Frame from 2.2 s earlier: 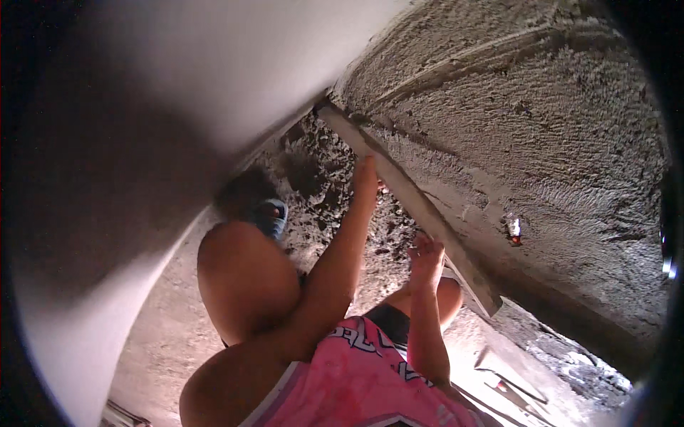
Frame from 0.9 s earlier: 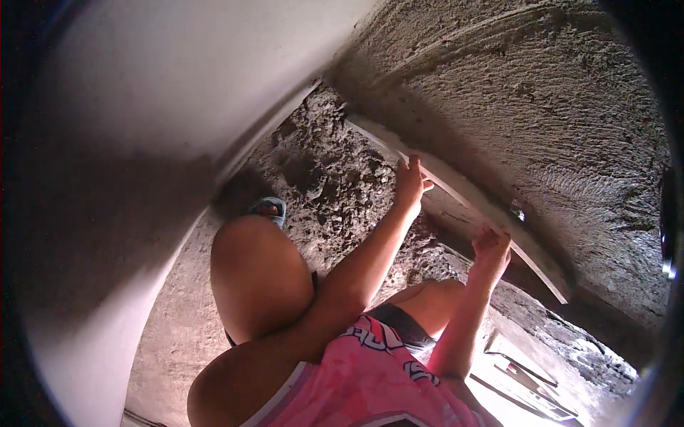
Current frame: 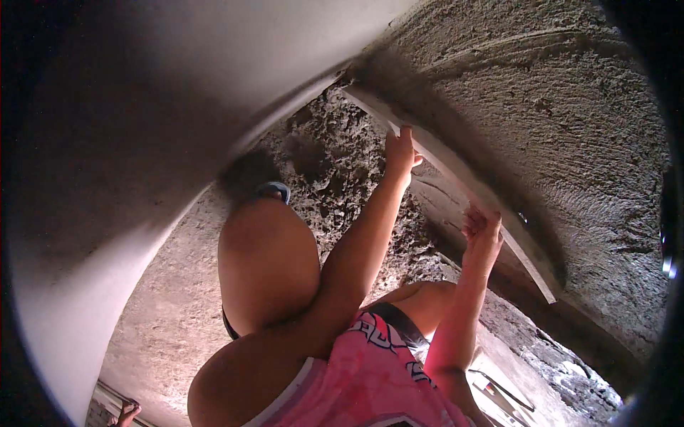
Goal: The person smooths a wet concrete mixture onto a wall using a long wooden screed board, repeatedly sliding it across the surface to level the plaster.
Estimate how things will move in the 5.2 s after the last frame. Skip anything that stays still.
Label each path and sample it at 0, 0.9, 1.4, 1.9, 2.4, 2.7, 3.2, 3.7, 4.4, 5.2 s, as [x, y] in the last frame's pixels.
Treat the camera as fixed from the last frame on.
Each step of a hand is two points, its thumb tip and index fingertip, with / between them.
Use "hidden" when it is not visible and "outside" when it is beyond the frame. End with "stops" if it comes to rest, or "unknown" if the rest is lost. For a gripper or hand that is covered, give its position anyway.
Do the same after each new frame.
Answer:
long wooden screed board: [457, 171] [486, 218] [457, 182] [463, 197] [486, 233] [464, 186] [467, 205] [487, 236] [463, 187] [470, 206]
left hand: [409, 126]/[405, 135] [432, 177]/[433, 188] [402, 134]/[405, 147] [416, 155]/[417, 164] [442, 190]/[437, 198] [408, 134]/[410, 145] [420, 160]/[423, 171] [442, 198]/[446, 208] [412, 139]/[414, 150] [423, 160]/[422, 168]
right hand: [501, 212]/[479, 207] [522, 246]/[505, 243] [487, 209]/[468, 206] [497, 226]/[481, 224] [521, 264]/[503, 263] [493, 216]/[475, 212] [501, 232]/[483, 231] [519, 263]/[501, 263] [493, 218]/[475, 216] [504, 239]/[486, 237]

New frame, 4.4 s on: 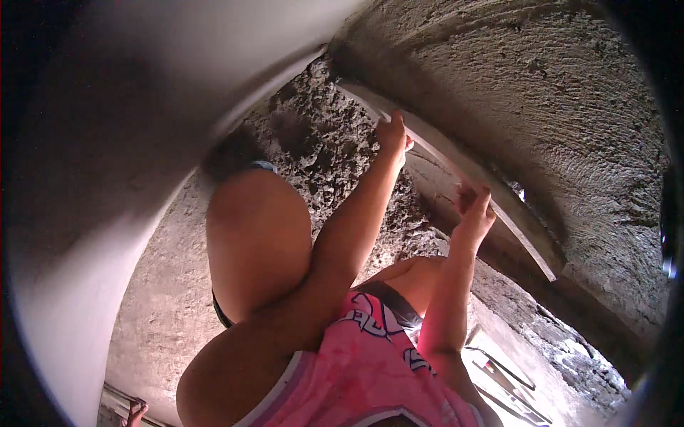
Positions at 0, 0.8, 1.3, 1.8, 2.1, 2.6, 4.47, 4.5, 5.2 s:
long wooden screed board: [455, 157] [463, 178] [489, 223] [460, 158] [462, 173] [483, 214] [448, 146] [442, 143] [434, 44]
left hand: [399, 110]/[402, 121] [412, 131]/[412, 140] [445, 186]/[447, 195] [398, 108]/[404, 120] [410, 126]/[411, 138] [434, 170]/[439, 182] [454, 179]/[448, 157] [449, 167]/[444, 149] [528, 37]/[489, 27]
right hand: [488, 189]/[470, 187] [500, 211]/[482, 209] [522, 252]/[506, 250] [496, 188]/[477, 190] [495, 202]/[476, 205] [512, 237]/[495, 238] [429, 202]/[430, 206] [426, 204]/[423, 205] [376, 123]/[372, 114]

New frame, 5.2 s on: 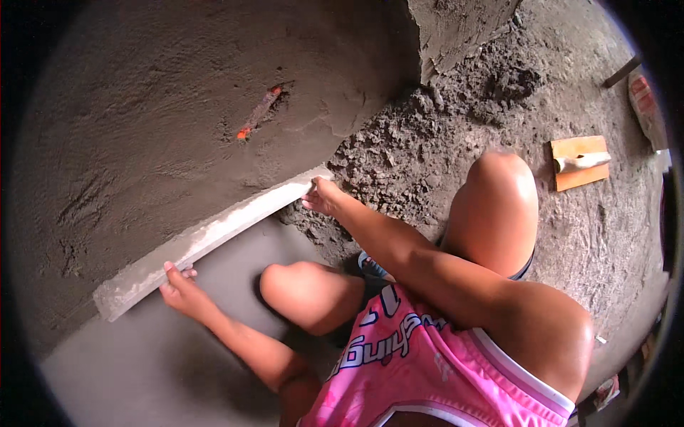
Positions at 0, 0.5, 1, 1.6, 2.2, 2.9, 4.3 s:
long wooden screed board: [214, 232] [230, 208] [247, 184] [262, 172] [266, 161] [271, 157] [194, 158]
left hand: [167, 264]/[183, 273] [175, 241]/[190, 255] [189, 220]/[207, 237] [201, 211]/[216, 227] [201, 210]/[212, 223] [209, 195]/[218, 214] [104, 241]/[123, 268]
right hand: [312, 180]/[306, 184] [326, 161]/[318, 163] [351, 136]/[343, 140] [364, 127]/[356, 134] [362, 110]/[355, 117] [368, 114]/[359, 119] [356, 67]/[350, 76]

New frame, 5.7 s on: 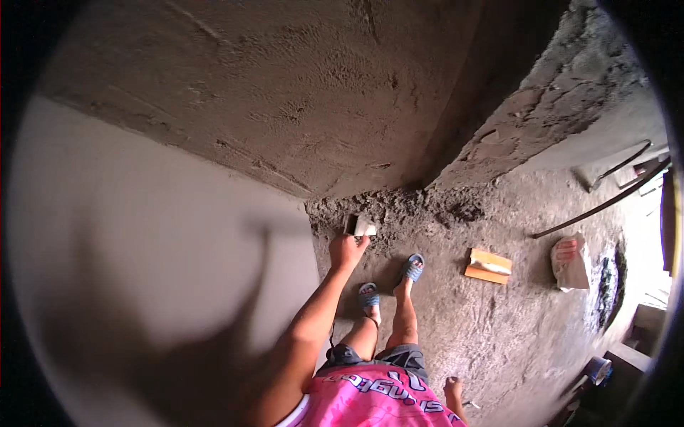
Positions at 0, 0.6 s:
long wooden screed board: [361, 226] [351, 284]
left hand: [364, 237]/[352, 238] [298, 275]/[292, 274]
right hand: [447, 379]/[451, 378] [495, 344]/[495, 341]

